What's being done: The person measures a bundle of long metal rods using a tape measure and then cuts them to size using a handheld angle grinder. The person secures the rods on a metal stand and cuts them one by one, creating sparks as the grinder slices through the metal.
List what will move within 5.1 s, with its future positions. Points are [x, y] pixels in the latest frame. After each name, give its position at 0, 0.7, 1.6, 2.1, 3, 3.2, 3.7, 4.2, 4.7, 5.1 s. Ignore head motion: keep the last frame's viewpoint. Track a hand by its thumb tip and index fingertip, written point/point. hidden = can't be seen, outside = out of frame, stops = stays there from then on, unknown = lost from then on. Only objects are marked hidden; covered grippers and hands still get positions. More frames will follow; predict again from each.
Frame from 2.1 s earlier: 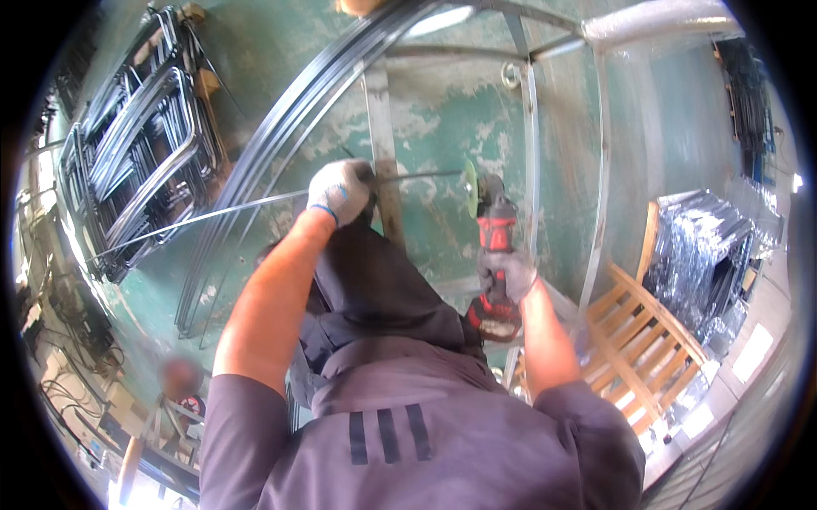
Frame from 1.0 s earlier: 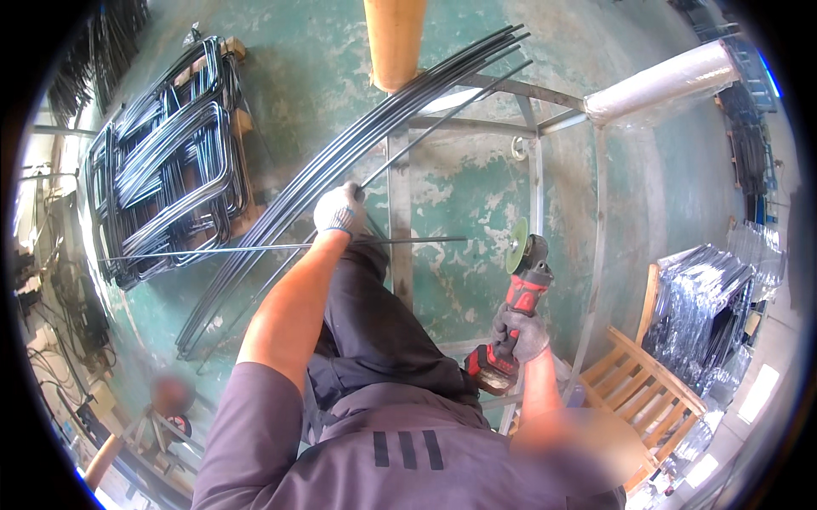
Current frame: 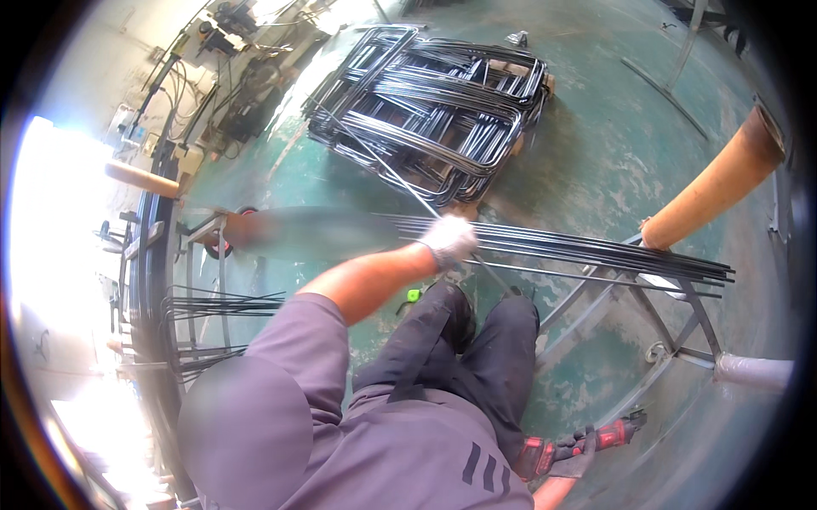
red and black angle grinder: [585, 442] [579, 451] [597, 466] [619, 442] [606, 413] [606, 416] [611, 404] [582, 444] [572, 452] [571, 453]
long thin metal rod: [419, 200] hidden [351, 190] stops
long thin metal rod: [523, 269] [527, 263] [536, 298] [526, 291] [548, 307] [551, 312] [552, 320] [545, 311] [547, 314] [548, 318]
left hand: [459, 248]/[460, 248] [516, 269]/[517, 261] [524, 300]/[530, 293] [512, 285]/[513, 280] [539, 312]/[538, 311] [537, 316]/[537, 310] [549, 332]/[549, 329] [547, 330]/[546, 331] [550, 331]/[551, 330] [554, 345]/[554, 339]
right hand: [594, 432]/[591, 425] [585, 439]/[584, 433] [607, 459]/[609, 449] [620, 434]/[625, 424] [604, 401]/[603, 402] [603, 404]/[602, 405] [605, 395]/[605, 397] [577, 436]/[573, 436] [565, 451]/[563, 446] [563, 450]/[561, 446]

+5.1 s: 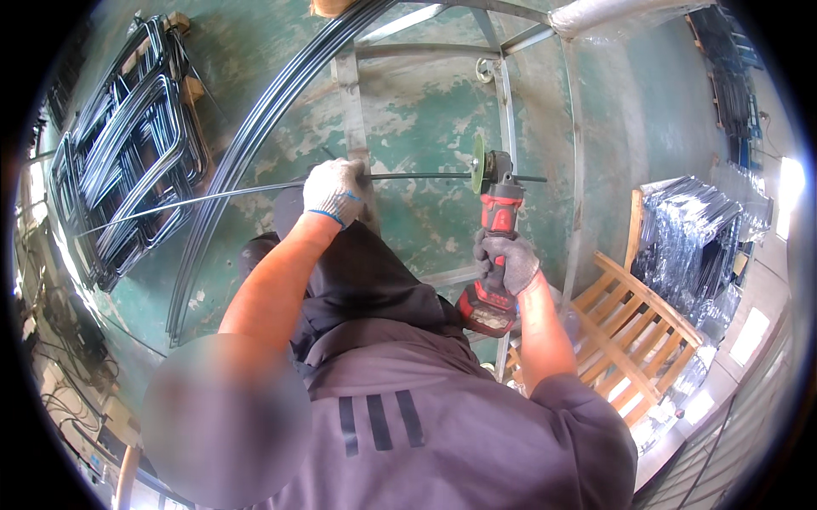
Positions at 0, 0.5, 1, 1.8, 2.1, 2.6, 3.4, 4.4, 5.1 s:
red and black angle grinder: [498, 237] [490, 235] [494, 232] [514, 212] [548, 215] [537, 218] [478, 216] [487, 216] [487, 212]
long thin metal rod: [317, 182] [311, 179] [283, 184] [280, 150] [315, 144] [307, 194] [294, 173] stops
left hand: [363, 183]/[358, 178] [340, 176]/[343, 172] [362, 194]/[363, 174] [419, 129]/[419, 125] [478, 109]/[477, 105] [395, 160]/[397, 159] [331, 171]/[336, 165] [340, 167]/[341, 166] [338, 169]/[345, 163]
right hand: [488, 243]/[483, 241] [481, 246]/[475, 240] [485, 233]/[481, 235] [514, 213]/[504, 204] [553, 214]/[536, 199] [529, 219]/[526, 218] [470, 222]/[465, 221] [479, 226]/[477, 228] [477, 219]/[481, 224]

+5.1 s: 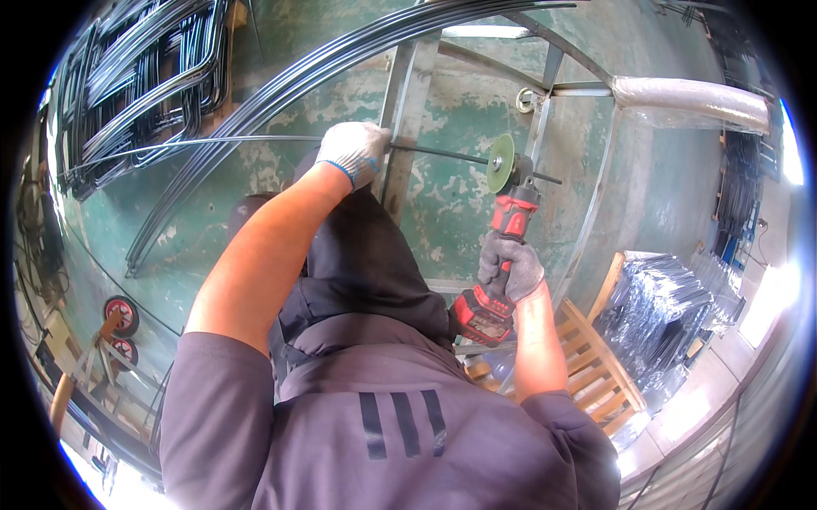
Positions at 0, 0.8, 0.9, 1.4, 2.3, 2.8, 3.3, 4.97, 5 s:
long thin metal rod: [325, 139] [324, 139] [324, 139] [323, 139] [320, 142] [319, 141] [320, 141] [300, 145] [301, 142]

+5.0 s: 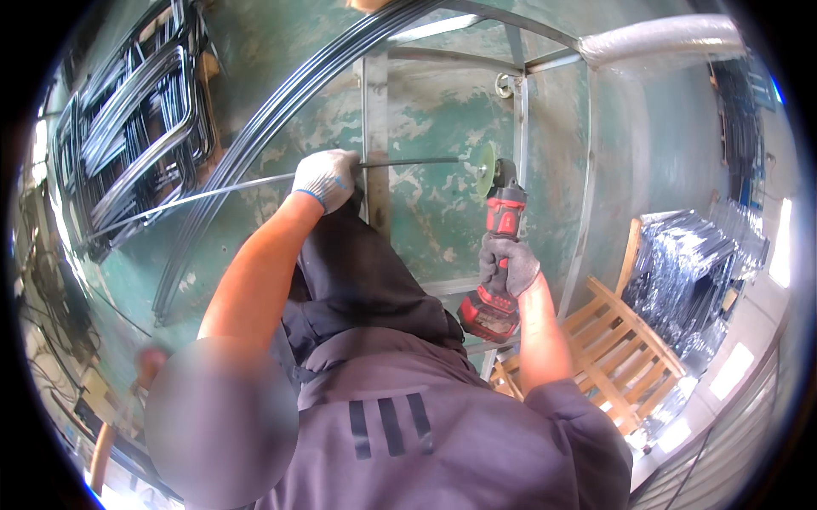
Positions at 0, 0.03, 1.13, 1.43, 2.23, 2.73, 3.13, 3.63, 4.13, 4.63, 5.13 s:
red and black angle grinder: [500, 242] [500, 240] [480, 243] [481, 244] [483, 243] [484, 242] [485, 243] [504, 245] [496, 242] [496, 240] [490, 234]
long thin metal rod: [287, 177] [288, 174] [287, 176] [286, 176] [286, 175] [286, 176] [285, 176] [285, 175] [264, 203] [200, 292] [184, 329]
left hand: [348, 172]/[352, 169] [348, 171]/[352, 168] [348, 172]/[350, 168] [350, 171]/[349, 167] [348, 171]/[352, 167] [348, 173]/[351, 167] [349, 172]/[351, 170] [352, 169]/[348, 169] [313, 197]/[310, 194] [236, 301]/[233, 294] [210, 340]/[213, 330]
right hand: [489, 245]/[489, 247] [490, 243]/[490, 244] [471, 252]/[470, 250] [472, 253]/[470, 249] [473, 254]/[471, 248] [473, 253]/[472, 250] [474, 252]/[472, 248] [494, 255]/[485, 246] [490, 245]/[482, 239] [487, 236]/[483, 230] [482, 233]/[478, 228]

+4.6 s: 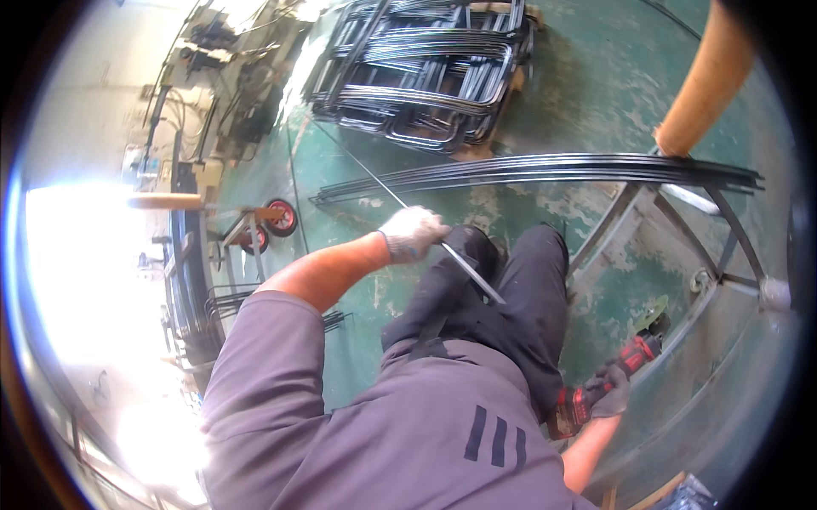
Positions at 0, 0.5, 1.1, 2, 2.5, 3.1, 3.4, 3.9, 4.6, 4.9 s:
red and black angle grinder: [614, 374] [616, 365] [623, 381] [659, 371] [657, 339] [652, 332] [632, 356] [615, 361] [625, 368] [643, 357]
long thin metal rod: [411, 214] [356, 222] hidden hidden hidden hidden hidden hidden hidden hidden
long thin metal rod: hidden hidden [568, 176] [562, 220] [510, 198] [530, 201] [524, 203] [535, 214] [544, 221] [539, 219]
left hand: [429, 245]/[431, 240] [365, 248]/[373, 246] [559, 177]/[555, 173] [540, 221]/[543, 213] [519, 217]/[517, 215] [547, 225]/[540, 221] [533, 214]/[530, 213] [530, 214]/[526, 213] [522, 212]/[517, 210] [529, 215]/[524, 215]
right hand: [612, 366]/[612, 360] [613, 359]/[612, 354] [615, 377]/[616, 372] [651, 368]/[653, 357] [651, 332]/[651, 329] [645, 324]/[644, 322] [624, 351]/[623, 347] [606, 361]/[606, 356] [613, 366]/[613, 362] [631, 350]/[633, 343]

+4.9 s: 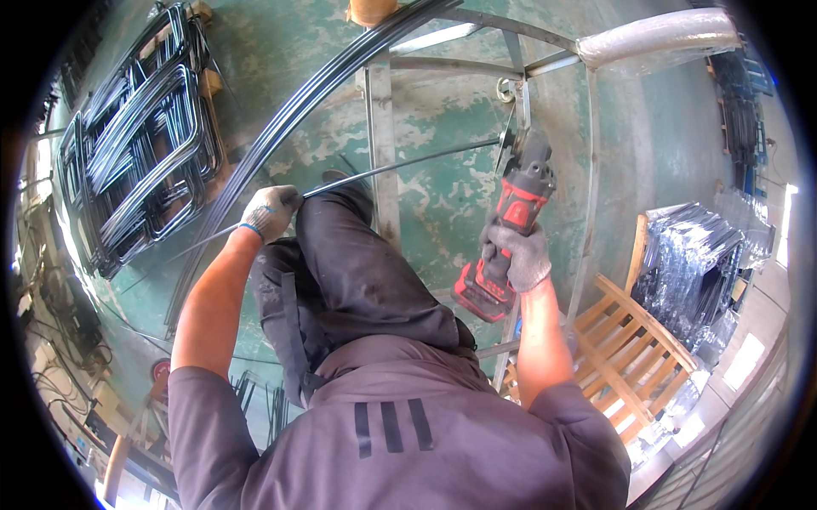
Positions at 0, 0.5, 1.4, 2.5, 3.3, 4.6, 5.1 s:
red and black angle grinder: [514, 223] [518, 172] [543, 179] [526, 193] [518, 237] [478, 232] [479, 230]
long thin metal rod: [310, 194] [306, 191] [308, 216] [316, 190] [309, 196] [294, 197] [294, 196]
left hand: [297, 201]/[296, 204] [282, 208]/[277, 203] [287, 226]/[285, 223] [306, 193]/[308, 191] [300, 201]/[301, 200] [303, 195]/[301, 196] [304, 196]/[304, 195]
right hand: [496, 230]/[492, 219] [498, 174]/[503, 172] [525, 162]/[532, 161] [510, 179]/[519, 177] [500, 242]/[503, 240] [467, 233]/[469, 239] [469, 232]/[471, 237]

